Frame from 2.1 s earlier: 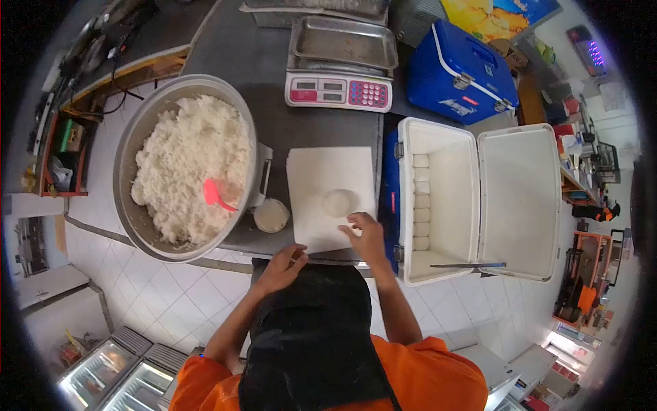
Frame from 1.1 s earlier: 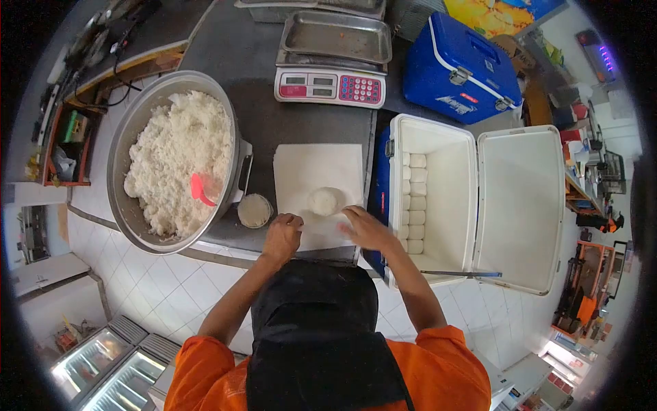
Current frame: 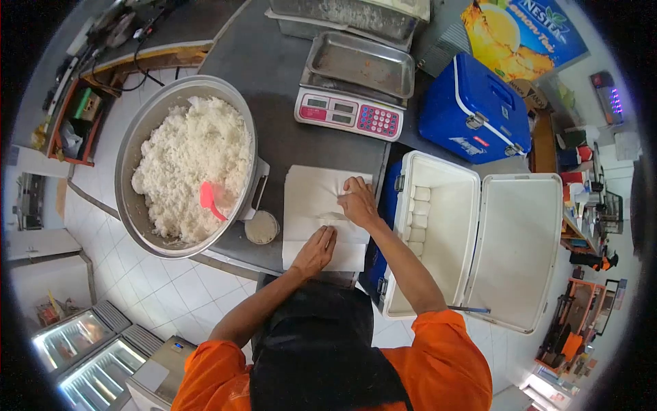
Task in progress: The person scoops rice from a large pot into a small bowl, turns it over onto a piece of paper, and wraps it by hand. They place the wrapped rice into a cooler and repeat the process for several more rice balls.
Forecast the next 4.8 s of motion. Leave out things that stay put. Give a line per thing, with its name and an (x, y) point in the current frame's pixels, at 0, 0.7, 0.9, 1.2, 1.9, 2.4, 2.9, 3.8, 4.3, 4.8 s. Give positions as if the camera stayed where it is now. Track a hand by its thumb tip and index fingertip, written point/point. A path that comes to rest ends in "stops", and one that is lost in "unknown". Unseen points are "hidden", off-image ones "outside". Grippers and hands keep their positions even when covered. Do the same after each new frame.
rice ball with white paper wrapper: (330, 214) (326, 224) (329, 229) (329, 228) (329, 225) (323, 225) (353, 250) (392, 209) (391, 212) (386, 213)
left hand: (330, 247)/(332, 230) (327, 246)/(329, 232) (330, 253)/(332, 240) (317, 244)/(318, 231) (310, 233)/(312, 224) (315, 247)/(312, 221) (344, 240)/(356, 247) (378, 286)/(374, 278) (404, 248)/(404, 230) (401, 247)/(399, 228)
right hand: (340, 203)/(342, 202) (336, 230)/(336, 227) (338, 240)/(337, 234) (343, 243)/(343, 230) (346, 231)/(344, 224) (318, 233)/(338, 216) (344, 265)/(369, 244) (391, 210)/(388, 200) (392, 211)/(387, 201) (389, 218)/(383, 202)

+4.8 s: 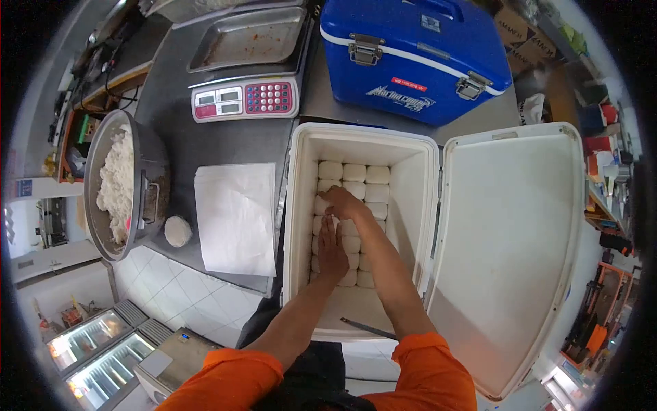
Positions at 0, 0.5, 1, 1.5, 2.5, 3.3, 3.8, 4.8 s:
small round bowl: (178, 231) (178, 231) (175, 233) (203, 221) (139, 277) (97, 242) (95, 238) (98, 248)
pink rice paddle: (128, 223) (128, 223) (128, 223) (128, 223) (125, 213) (116, 179) (111, 195) (155, 227)
rice ball with white paper wrapper: (177, 231) (177, 231) (180, 231) (216, 220) (235, 218) stops
left hand: (339, 246)/(335, 223) (278, 328)/(278, 315) (167, 260)/(175, 261) (208, 224)/(209, 212) (128, 273)/(138, 266) (94, 238)/(95, 233) (92, 235)/(95, 229) (98, 243)/(100, 240)
right hand: (327, 210)/(322, 190) (256, 222)/(257, 213) (173, 246)/(176, 214) (231, 290)/(255, 277) (113, 221)/(117, 216) (103, 188)/(107, 180) (97, 204)/(98, 195) (134, 235)/(136, 236)

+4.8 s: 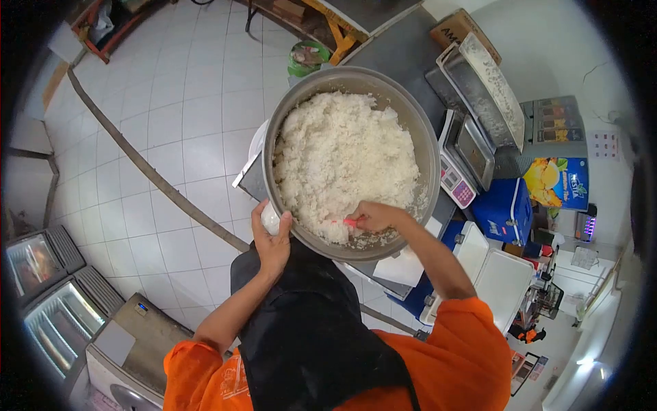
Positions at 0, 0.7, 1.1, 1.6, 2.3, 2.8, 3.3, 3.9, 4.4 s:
small round bowl: (271, 218) (341, 176) (324, 166) (304, 172) (355, 174) (344, 189) (399, 260) (391, 241) (391, 241)
pink rice paddle: (350, 222) (349, 173) (346, 190) (348, 216) (390, 173) (361, 179) (352, 205) stops
molded white rice ball: hidden hidden hidden hidden (357, 172) (345, 190) (400, 260) (391, 241) (391, 241)
left hand: (287, 213)/(270, 202) (336, 153)/(352, 157) (315, 145)/(331, 142) (288, 150)/(307, 145) (348, 156)/(366, 157) (341, 166)/(357, 169) (392, 234)/(403, 240) (383, 280)/(376, 276) (407, 278)/(404, 262)
right hand: (357, 229)/(347, 228) (365, 205)/(369, 180) (378, 203)/(371, 187) (376, 218)/(361, 216) (413, 204)/(411, 191) (392, 207)/(386, 208) (386, 280)/(439, 253) (393, 262)/(422, 247) (411, 270)/(413, 268)

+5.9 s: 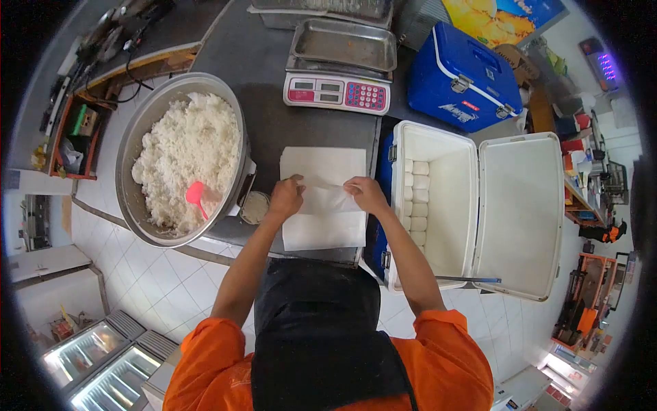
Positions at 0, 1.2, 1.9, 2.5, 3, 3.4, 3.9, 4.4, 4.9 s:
rice ball with white paper wrapper: (324, 196) (323, 192) (326, 201) (327, 198) (320, 199) (326, 197) (414, 229) (398, 164) (387, 178)
left hand: (301, 189)/(301, 182) (325, 213)/(325, 197) (307, 211)/(308, 201) (311, 198)/(312, 195) (316, 223)/(310, 197) (308, 206)/(318, 197) (405, 212)/(409, 214) (424, 207)/(413, 185) (412, 212)/(398, 192)
right hand: (350, 189)/(349, 188) (333, 189)/(337, 190) (339, 216)/(342, 206) (342, 202)/(344, 196) (314, 214)/(332, 192) (317, 203)/(340, 189) (410, 243)/(431, 213) (399, 168)/(401, 155) (386, 182)/(381, 174)

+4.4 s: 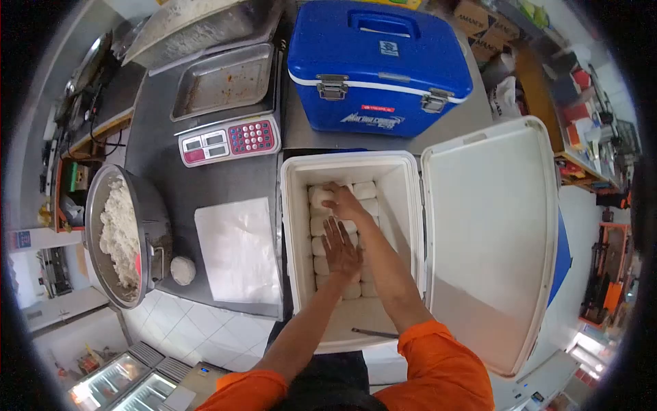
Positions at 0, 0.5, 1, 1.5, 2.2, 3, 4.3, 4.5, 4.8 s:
small round bowl: (183, 270) (183, 270) (183, 270) (183, 270) (200, 268) (163, 323) (113, 300) stops
pink rice paddle: (139, 263) (139, 263) (139, 263) (139, 263) (139, 263) (139, 263) (116, 207) (134, 266) (117, 220)
rice ball with white paper wrapper: (322, 198) (319, 212) (318, 212) hidden hidden hidden hidden hidden hidden
molded white rice ball: (182, 270) (182, 270) (182, 270) (182, 270) (212, 264) (236, 254) stops
left hand: (357, 247)/(338, 223) (348, 251)/(326, 231) (348, 311)/(351, 291) (190, 301)/(195, 303) (211, 264)/(214, 251) (154, 321)/(160, 313) (109, 298)/(113, 293) stops
right hand: (324, 202)/(326, 185) (318, 218)/(315, 207) (323, 201)/(327, 195) (182, 291)/(183, 256) (229, 316)/(257, 301) (125, 298)/(125, 294) (115, 216)/(118, 207) (131, 276)/(136, 268) (118, 231)/(119, 222)

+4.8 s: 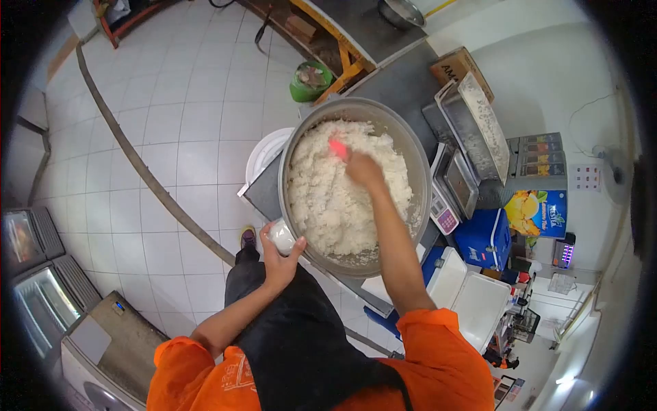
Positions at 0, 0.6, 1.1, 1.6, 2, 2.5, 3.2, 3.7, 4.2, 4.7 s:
small round bowl: (281, 237) (281, 238) (281, 238) (359, 202) (368, 201) (351, 186) (318, 201) (353, 203) (361, 204) (365, 206)
pink rice paddle: (339, 150) (342, 214) (356, 237) (378, 199) (387, 203) (372, 208) (329, 245) (371, 200) (373, 210) (396, 200)
left hand: (305, 240)/(275, 223) (304, 240)/(273, 223) (301, 237)/(273, 224) (349, 186)/(357, 183) (362, 183)/(374, 186) (338, 170)/(354, 163) (300, 184)/(318, 177) (338, 186)/(352, 187) (356, 185)/(367, 188) (354, 190)/(371, 189)
right hand: (350, 172)/(349, 162) (359, 219)/(355, 214) (362, 235)/(358, 240) (380, 212)/(372, 198) (400, 237)/(405, 206) (389, 223)/(385, 218) (349, 247)/(340, 240) (392, 219)/(388, 210) (392, 228)/(384, 225) (411, 221)/(399, 224)

